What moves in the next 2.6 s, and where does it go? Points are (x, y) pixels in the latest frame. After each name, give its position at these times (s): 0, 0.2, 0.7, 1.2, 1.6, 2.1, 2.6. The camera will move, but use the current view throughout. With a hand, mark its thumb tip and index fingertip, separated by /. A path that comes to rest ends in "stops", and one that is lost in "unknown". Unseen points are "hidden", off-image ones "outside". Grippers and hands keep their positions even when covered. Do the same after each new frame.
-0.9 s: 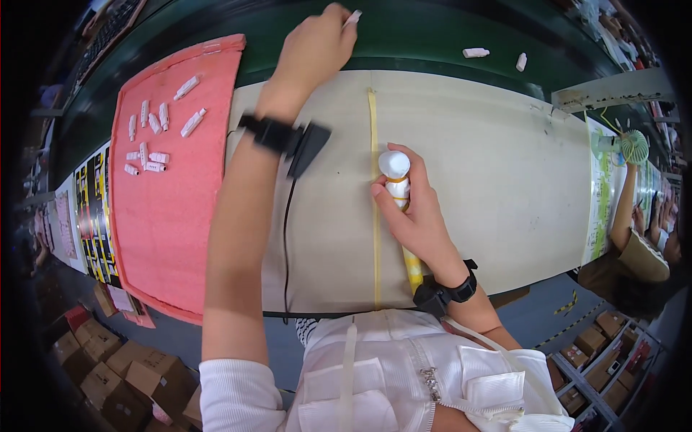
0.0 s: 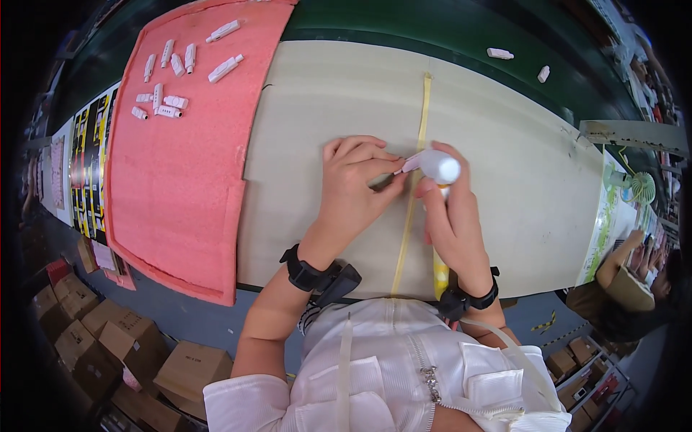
small hammer with white-wrapped head and yellow handle: (441, 197) (424, 198) (456, 196) (448, 196) (443, 198) (439, 190) (434, 198)
small pale pink plastic tube: (411, 164) (415, 166) (425, 173) (417, 166) (163, 143) (172, 189) (172, 189)
small pale pink plastic tube: (500, 53) (500, 53) (500, 53) (500, 53) (500, 53) (442, 28) (406, 155)
left hand: (399, 175)/(398, 168) (399, 176)/(399, 166) (416, 182)/(418, 176) (384, 166)/(388, 161) (227, 89)/(238, 86) (440, 26)/(449, 7) (396, 158)/(392, 146)
right hand: (428, 186)/(433, 149) (417, 183)/(422, 147) (437, 166)/(458, 135) (426, 173)/(447, 138) (418, 176)/(440, 139) (414, 175)/(432, 140) (425, 180)/(430, 146)

